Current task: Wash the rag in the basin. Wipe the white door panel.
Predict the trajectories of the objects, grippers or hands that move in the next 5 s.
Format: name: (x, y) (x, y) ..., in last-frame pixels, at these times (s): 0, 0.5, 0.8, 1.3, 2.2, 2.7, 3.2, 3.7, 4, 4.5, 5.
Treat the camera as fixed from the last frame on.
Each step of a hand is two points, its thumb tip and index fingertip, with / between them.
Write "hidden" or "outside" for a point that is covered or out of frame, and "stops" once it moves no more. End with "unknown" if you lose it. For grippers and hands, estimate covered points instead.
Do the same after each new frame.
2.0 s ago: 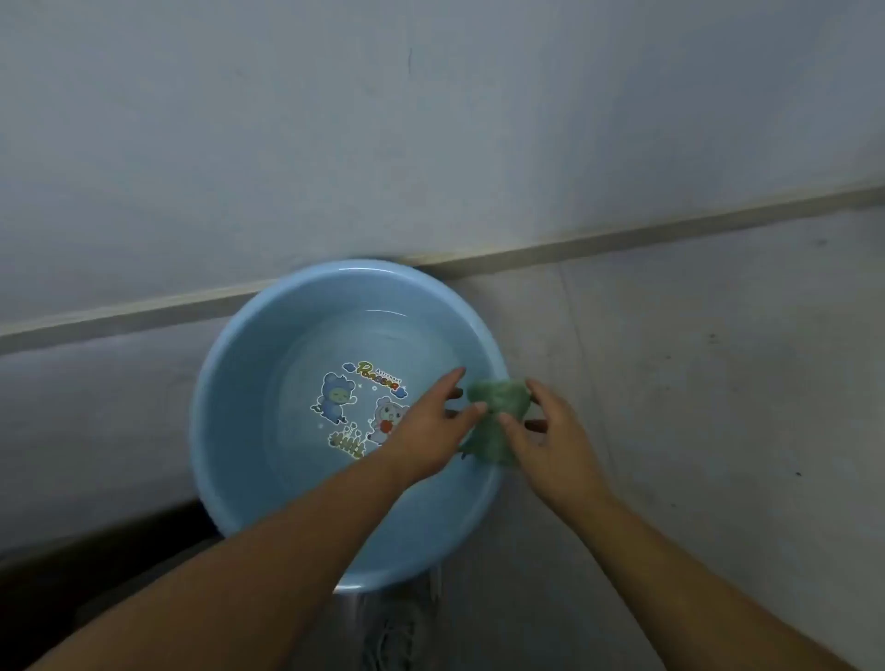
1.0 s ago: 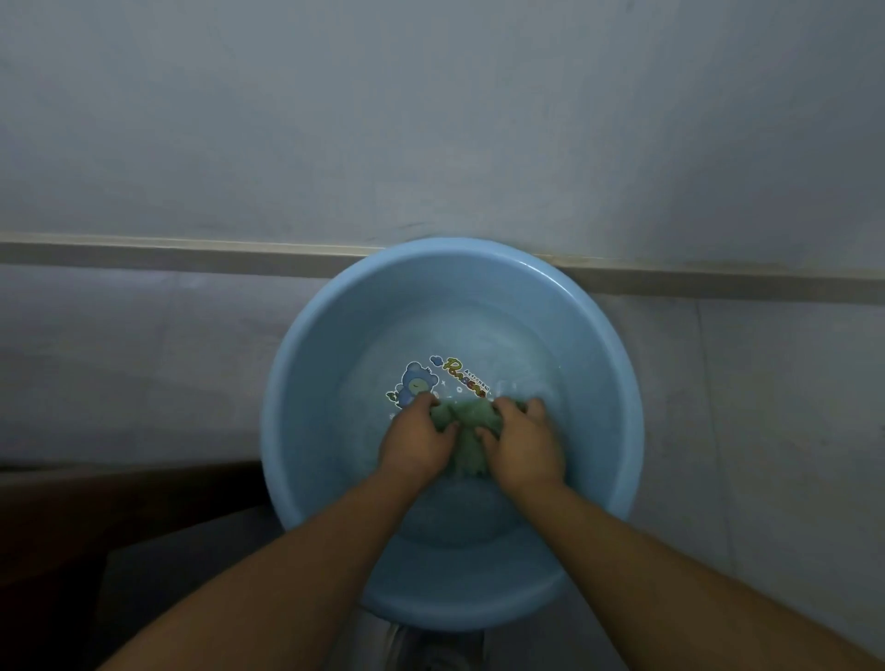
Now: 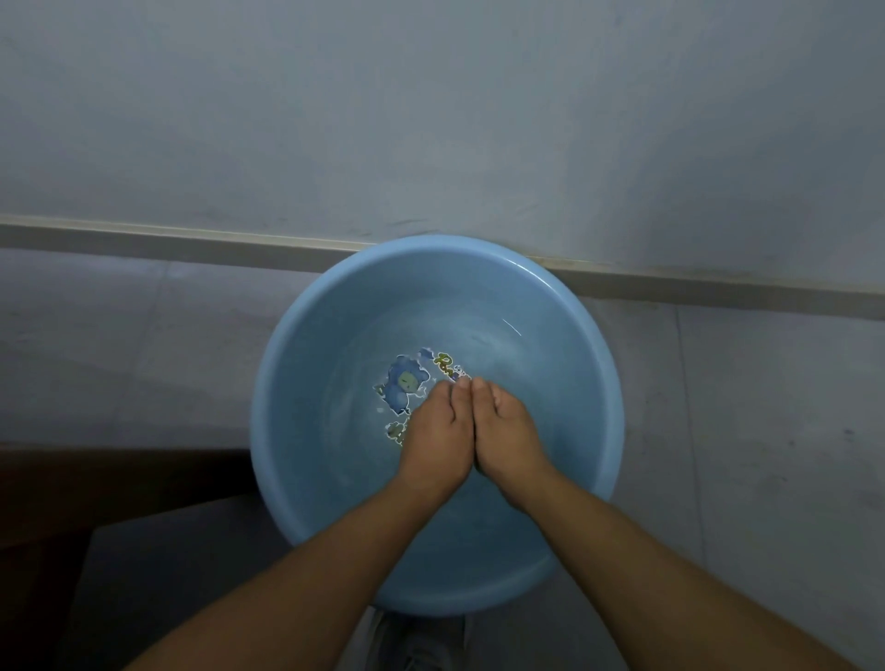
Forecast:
green rag with a pink-red patch: (474, 428) (473, 443) (491, 418) (506, 387) (525, 399) (505, 417) (488, 433) (791, 368) hidden hidden hidden
left hand: (459, 375)/(469, 404) (456, 384)/(468, 414) (493, 388)/(468, 397) (494, 374)/(469, 366) (504, 354)/(504, 367) (488, 370)/(497, 405) (473, 375)/(482, 409) (817, 227)/(709, 323) unknown
right hand: (476, 378)/(454, 402) (468, 387)/(461, 418) (496, 390)/(497, 372) (526, 366)/(516, 368) (540, 359)/(536, 367) (507, 378)/(480, 405) (494, 389)/(485, 420) (808, 289)/(764, 341) unknown

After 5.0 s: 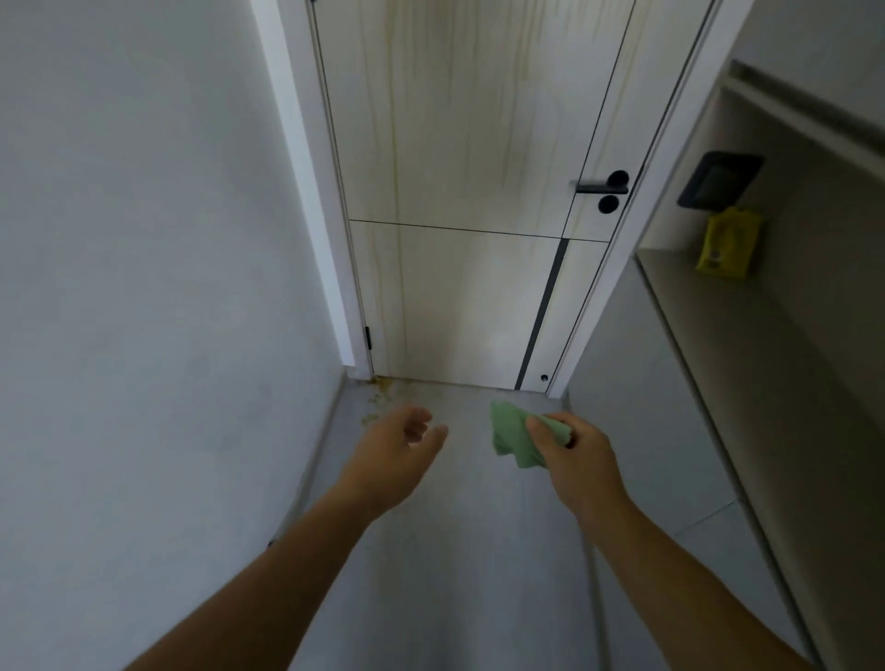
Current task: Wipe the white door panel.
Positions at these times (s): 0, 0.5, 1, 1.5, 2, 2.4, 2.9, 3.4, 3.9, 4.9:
green rag with a pink-red patch: (523, 434) (569, 277) (626, 198) (600, 184) (595, 184) (616, 182) (619, 196) (596, 195) (584, 201) outside
left hand: (442, 426)/(431, 418) (485, 264)/(473, 257) (561, 203)/(553, 197) (580, 198)/(580, 174) (580, 187)/(582, 178) (582, 185)/(582, 189) (582, 181)/(580, 190) (580, 179)/(582, 181) (573, 178)/(569, 182) outside
right hand: (529, 419)/(531, 431) (575, 272)/(575, 280) (630, 194)/(631, 201) (601, 203)/(602, 187) (597, 202)/(597, 189) (613, 193)/(620, 186) (627, 188)/(621, 190) (606, 189)/(601, 187) (598, 190)/(590, 196) outside

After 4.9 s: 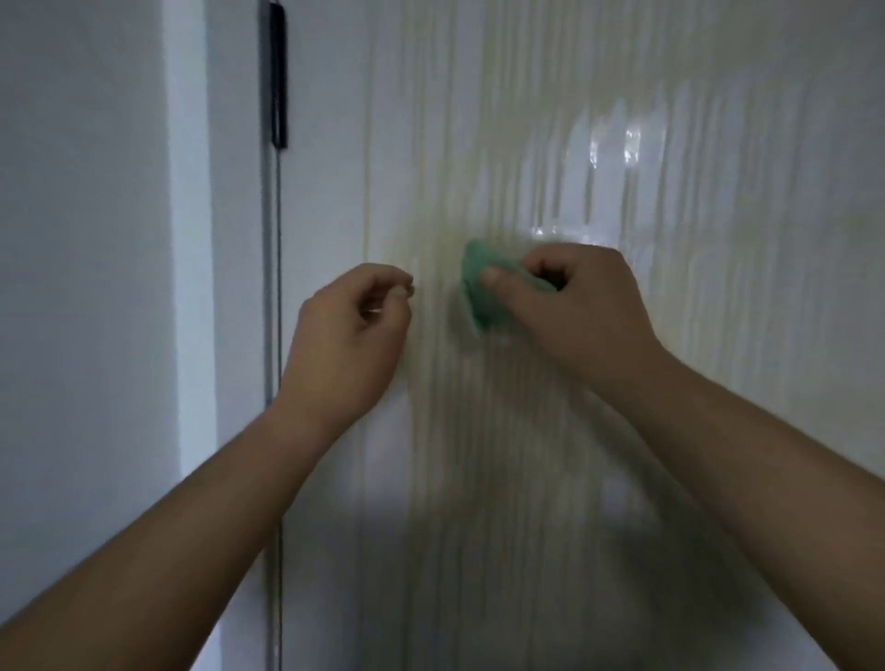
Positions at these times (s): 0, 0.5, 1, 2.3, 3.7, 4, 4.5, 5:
green rag with a pink-red patch: (494, 282) outside outside outside outside outside outside outside
left hand: (396, 294)/(418, 288) (335, 65)/(326, 41) (352, 63)/(329, 11) (364, 68)/(336, 2) (364, 73)/(346, 3) (375, 54)/(353, 2) (426, 48)/outside (441, 37)/(418, 12)
right hand: (487, 269)/(514, 309) outside outside outside outside outside outside outside

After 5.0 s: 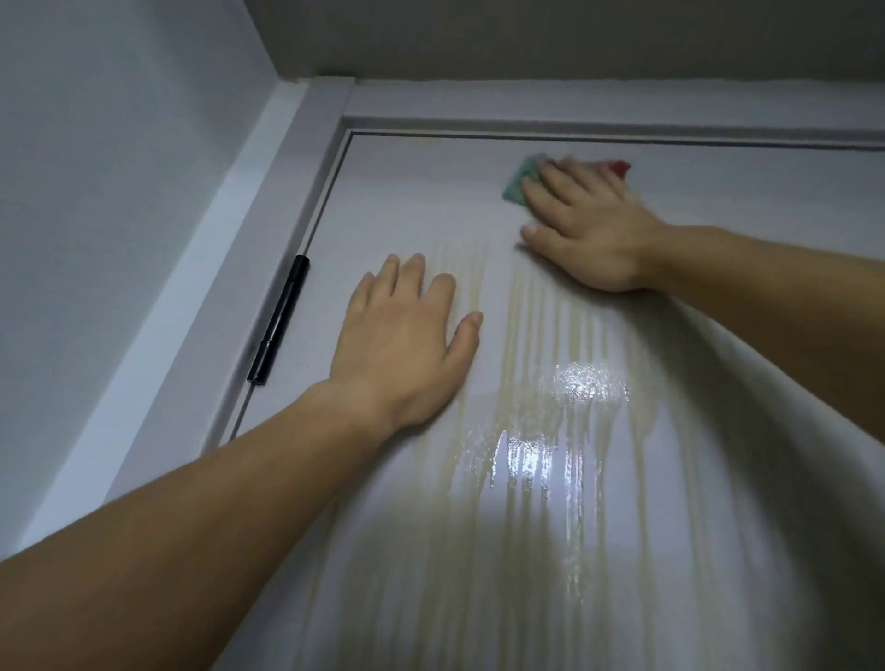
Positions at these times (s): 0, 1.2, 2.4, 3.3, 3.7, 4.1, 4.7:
green rag with a pink-red patch: (549, 178) (643, 185) (753, 189) (822, 217) (865, 218) outside outside
left hand: (468, 314)/(443, 285) (580, 309)/(551, 262) (637, 312)/(601, 261) (761, 331)/(692, 298) (858, 331)/(797, 274) outside outside
right hand: (516, 227)/(522, 172) (613, 229)/(607, 177) (740, 237)/(720, 179) (791, 269)/(774, 207) (848, 261)/(825, 204) outside outside

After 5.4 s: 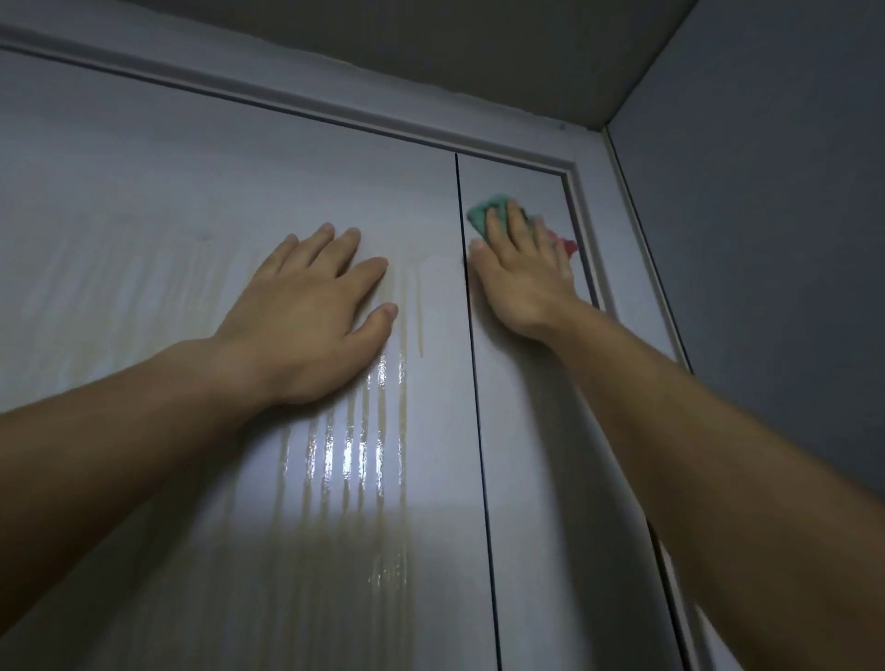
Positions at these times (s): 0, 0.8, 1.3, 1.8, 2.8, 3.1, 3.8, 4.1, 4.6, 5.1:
green rag with a pink-red patch: (512, 223) (475, 258) (557, 281) (368, 292) (283, 210) (305, 190) (245, 181) (194, 181) (36, 196) outside
left hand: (389, 301)/(381, 250) (365, 330)/(359, 273) (369, 334)/(361, 264) (217, 338)/(211, 275) (68, 333)/(80, 262) (52, 335)/(81, 260) outside/(29, 242) outside outside outside
right hand: (477, 239)/(494, 203) (443, 297)/(453, 242) (522, 299)/(551, 259) (341, 360)/(356, 281) (239, 264)/(267, 203) (248, 230)/(286, 181) (188, 226)/(227, 174) (148, 227)/(188, 171) outside/(13, 187) outside

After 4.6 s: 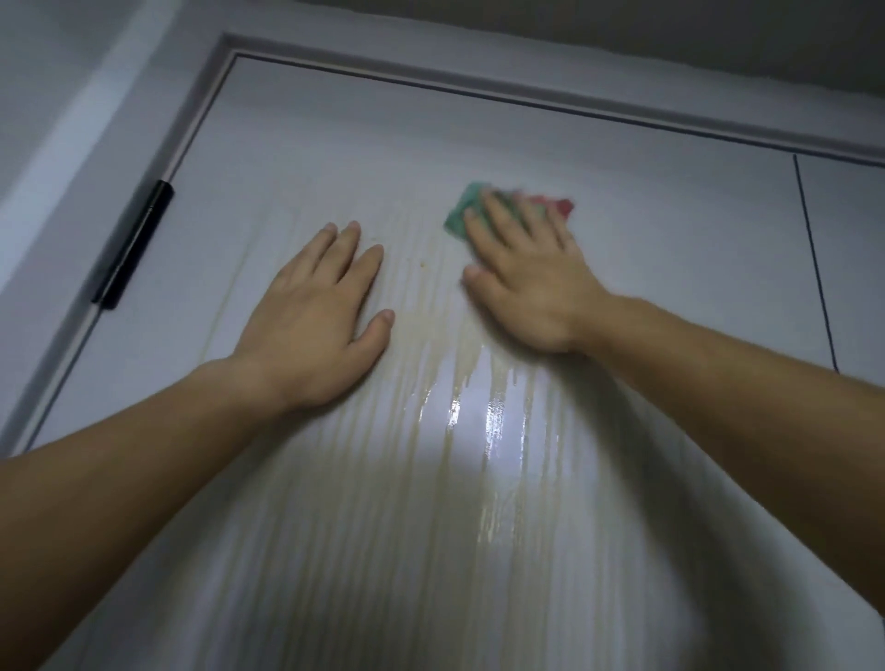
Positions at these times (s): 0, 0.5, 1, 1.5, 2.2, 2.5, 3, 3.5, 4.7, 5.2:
green rag with a pink-red patch: (498, 212) (425, 228) (433, 162) (282, 213) (203, 189) (225, 214) (311, 194) (317, 265) (347, 308) (525, 234)
left hand: (388, 307)/(370, 245) (358, 298)/(355, 236) (270, 319)/(270, 256) (237, 340)/(249, 272) (197, 363)/(216, 294) (196, 363)/(213, 293) (186, 381)/(202, 310) (171, 400)/(185, 326) (194, 398)/(197, 344) (317, 400)/(324, 351)
right hand: (463, 262)/(467, 203) (413, 283)/(404, 216) (392, 199)/(414, 154) (261, 266)/(261, 205) (184, 236)/(183, 183) (215, 258)/(205, 207) (297, 241)/(300, 192) (312, 327)/(305, 260) (335, 386)/(329, 311) (490, 280)/(502, 228)

